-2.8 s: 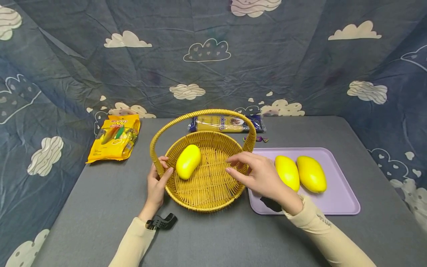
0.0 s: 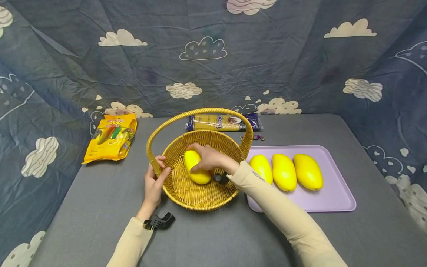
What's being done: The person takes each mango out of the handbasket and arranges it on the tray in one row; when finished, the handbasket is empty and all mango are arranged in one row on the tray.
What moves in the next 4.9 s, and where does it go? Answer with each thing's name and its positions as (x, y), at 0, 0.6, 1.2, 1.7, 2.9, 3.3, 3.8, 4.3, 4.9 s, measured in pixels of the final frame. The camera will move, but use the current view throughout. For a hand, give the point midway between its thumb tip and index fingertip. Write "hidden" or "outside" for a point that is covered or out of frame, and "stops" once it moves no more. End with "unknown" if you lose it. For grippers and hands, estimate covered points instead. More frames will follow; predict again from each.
yellow mango: (197, 168) (206, 171) (208, 165) (206, 157) (248, 160) (287, 153) (328, 149) (336, 157) (334, 166)
right hand: (196, 160) (203, 165) (206, 158) (207, 149) (257, 155) (297, 147) (336, 145) (345, 151) (344, 161)

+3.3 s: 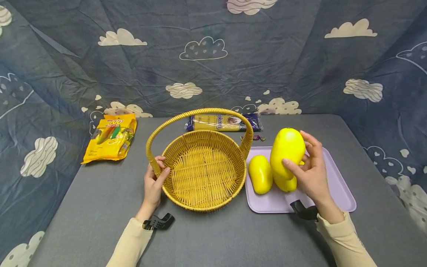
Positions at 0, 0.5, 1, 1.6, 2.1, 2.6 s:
yellow mango: (288, 154) (328, 149) (337, 158) (334, 166) stops
right hand: (297, 147) (336, 145) (346, 151) (345, 162) stops

